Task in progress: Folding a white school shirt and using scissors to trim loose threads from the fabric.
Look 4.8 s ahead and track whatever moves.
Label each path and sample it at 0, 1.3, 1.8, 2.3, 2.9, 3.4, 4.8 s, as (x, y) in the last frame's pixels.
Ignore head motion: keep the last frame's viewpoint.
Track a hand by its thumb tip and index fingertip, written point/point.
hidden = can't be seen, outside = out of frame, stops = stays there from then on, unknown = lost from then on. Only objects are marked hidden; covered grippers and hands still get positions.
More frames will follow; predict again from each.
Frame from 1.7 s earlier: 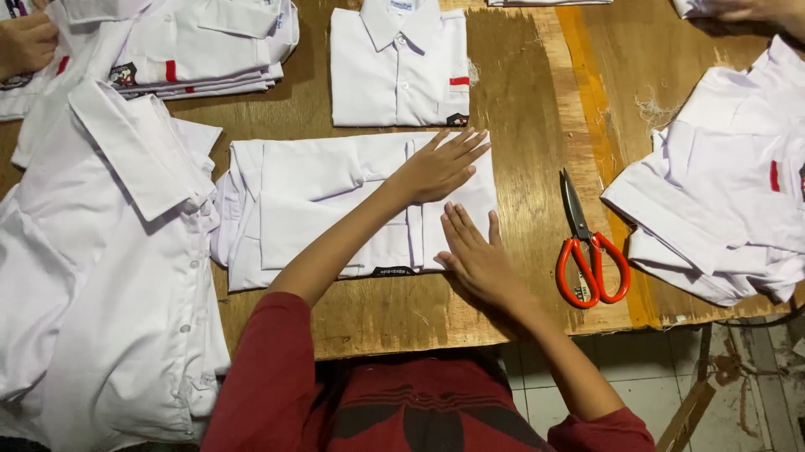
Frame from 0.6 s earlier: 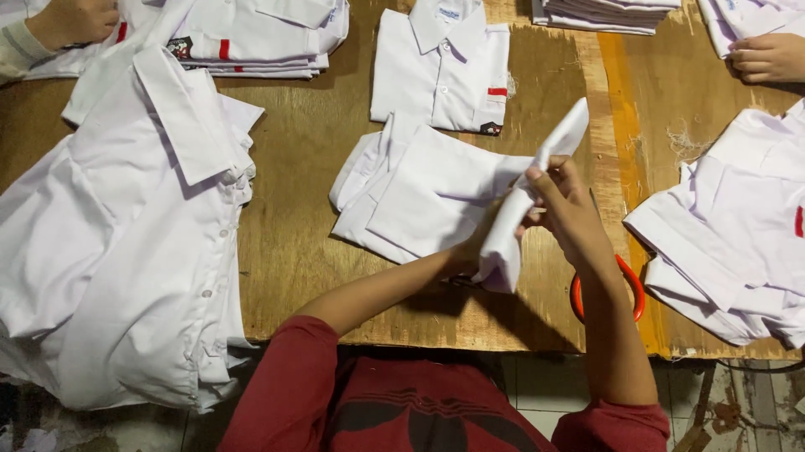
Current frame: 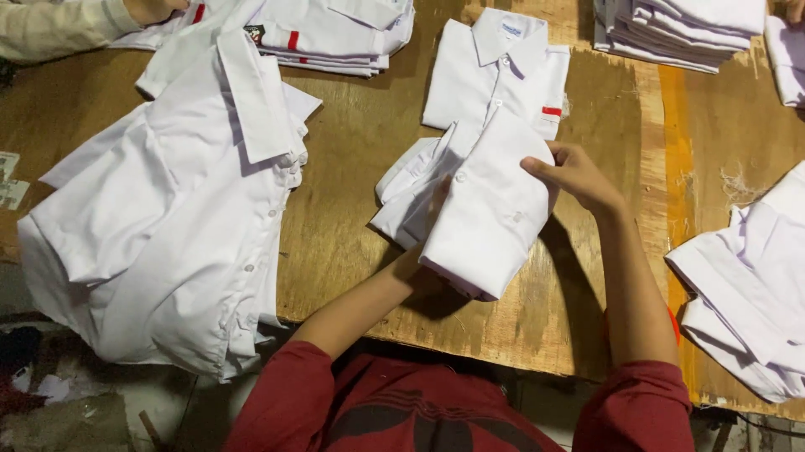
white school shirt: (472, 207) (421, 242) (421, 241) (480, 233) stops
left hand: (423, 185)/(464, 172) (364, 227)/(360, 214) (349, 220)/(327, 229) (433, 191)/(418, 184) (430, 168)/(419, 172) (419, 159)/(420, 164) (420, 262)/(422, 237)
right hand: (514, 163)/(519, 163) (477, 217)/(477, 220) (475, 210)/(490, 205) (545, 216)/(550, 224) (495, 212)/(485, 195) (442, 235)/(431, 209) (438, 194)/(423, 176)

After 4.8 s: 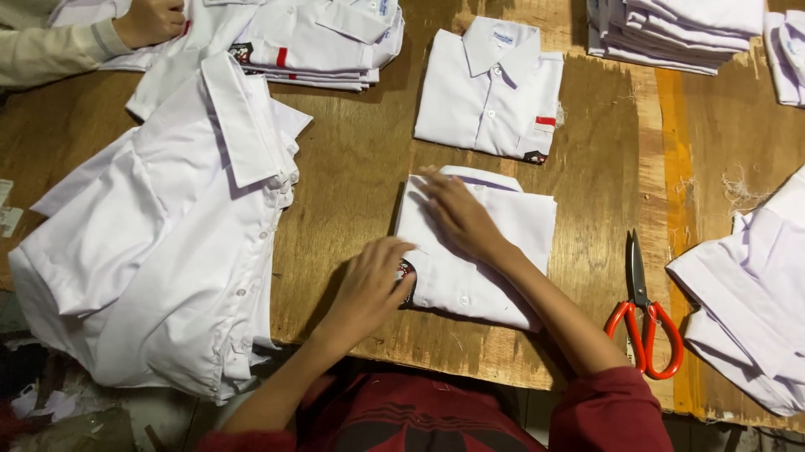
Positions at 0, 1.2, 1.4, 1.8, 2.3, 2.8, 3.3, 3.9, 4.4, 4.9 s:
left hand: (411, 275)/(413, 248) (527, 229)/(555, 208) (527, 228)/(553, 204) (526, 228)/(551, 205) (525, 228)/(550, 207) (523, 227)/(550, 206) (525, 227)/(553, 206) (458, 292)/(477, 253) (470, 277)/(483, 232) (465, 224)/(472, 187)
right hand: (429, 203)/(413, 186) (530, 301)/(540, 282) (528, 313)/(548, 287) (538, 315)/(553, 296) (486, 311)/(492, 270) (511, 332)/(512, 327) (481, 325)/(480, 310) (468, 325)/(465, 277) (497, 288)/(494, 280) (480, 225)/(485, 195)

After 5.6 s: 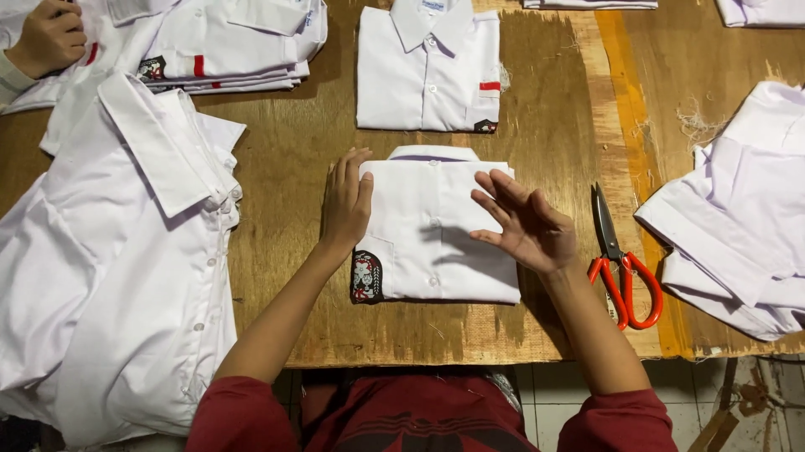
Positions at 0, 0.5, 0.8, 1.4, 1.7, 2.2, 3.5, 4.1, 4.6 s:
white school shirt: (436, 229) (437, 227) (438, 224) (467, 202) (441, 197) (438, 214) stops
left hand: (368, 174)/(373, 157) (374, 183)/(360, 188) (388, 185)/(387, 186) (397, 202)/(458, 172) (464, 213)/(479, 172) (459, 240)/(477, 205) (363, 271)/(360, 240) (370, 279)/(357, 267) (301, 210)/(308, 196)
right hand: (539, 191)/(494, 171) (500, 182)/(514, 178) (505, 175)/(516, 165) (456, 207)/(442, 163) (497, 170)/(472, 159) (500, 211)/(531, 168) (513, 272)/(518, 246) (519, 281)/(531, 239) (525, 211)/(527, 198)

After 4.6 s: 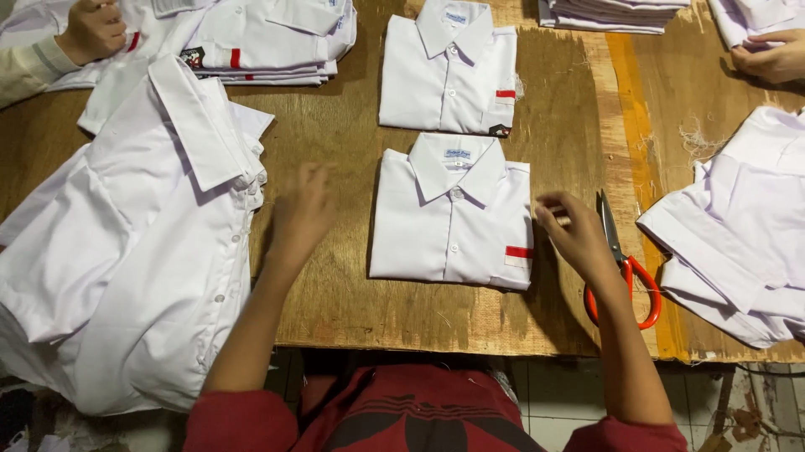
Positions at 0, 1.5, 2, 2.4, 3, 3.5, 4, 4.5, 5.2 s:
left hand: (324, 196)/(331, 183) (416, 146)/(420, 141) (404, 141)/(399, 148) (404, 138)/(401, 146) (401, 130)/(404, 148) (403, 132)/(405, 149) (401, 131)/(404, 151) (474, 190)/(479, 184) (453, 190)/(451, 181)
right hand: (533, 211)/(536, 200) (490, 152)/(490, 150) (508, 149)/(512, 158) (498, 163)/(496, 153) (484, 162)/(482, 164) (479, 201)/(477, 199) (471, 191)/(472, 186) (525, 215)/(526, 206) (600, 284)/(627, 281)

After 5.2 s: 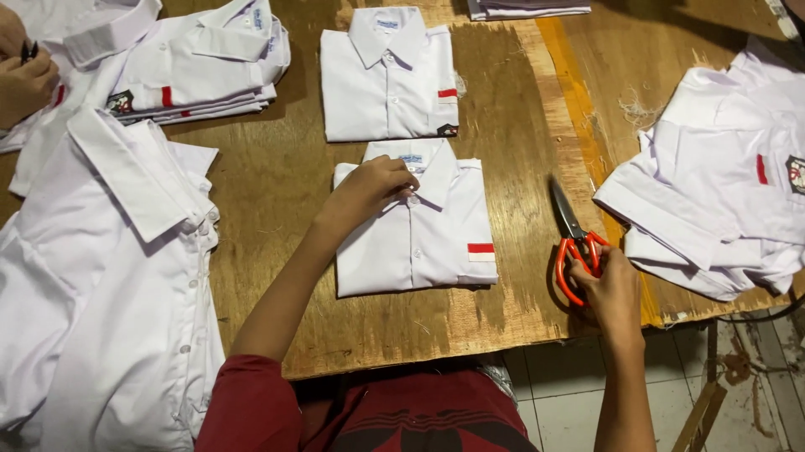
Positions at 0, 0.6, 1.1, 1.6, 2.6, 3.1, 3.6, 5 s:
red-handled scissors: (579, 240) (508, 218) (503, 214) (498, 212) (498, 210) (546, 200) (546, 194) (550, 193)
left hand: (413, 196)/(409, 188) (426, 186)/(416, 178) (427, 183)/(417, 177) (426, 185)/(416, 177) (428, 184)/(414, 176) (324, 157)/(320, 161) (350, 166)/(348, 161) (364, 163)/(366, 160)
right hand: (571, 265)/(596, 258) (515, 237)/(528, 209) (513, 247)/(519, 207) (514, 243)/(516, 209) (509, 235)/(513, 208) (537, 217)/(560, 207) (545, 196)/(565, 183) (453, 155)/(465, 157)

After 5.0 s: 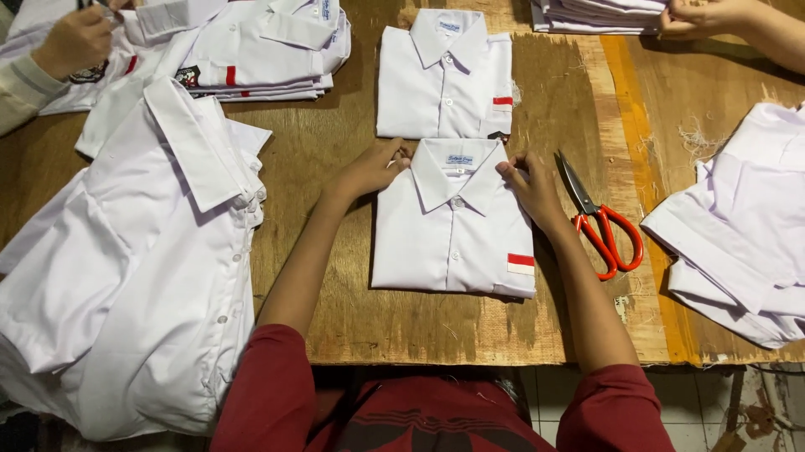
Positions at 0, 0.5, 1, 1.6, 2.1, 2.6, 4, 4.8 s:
white school shirt: (454, 221) (455, 225) (454, 224) (451, 222) (452, 218) (452, 214) (447, 70) (444, 70)
left hand: (408, 162)/(409, 159) (451, 179)/(446, 146) (451, 178)/(458, 163) (391, 197)/(374, 198) (398, 194)/(394, 188) (396, 191)/(389, 193) (389, 54)/(386, 51) (443, 78)/(439, 43)
right hand: (496, 164)/(508, 167) (481, 174)/(484, 152) (483, 176)/(486, 151) (504, 202)/(524, 204) (516, 192)/(520, 201) (525, 189)/(521, 190) (515, 57)/(522, 39) (450, 69)/(462, 42)

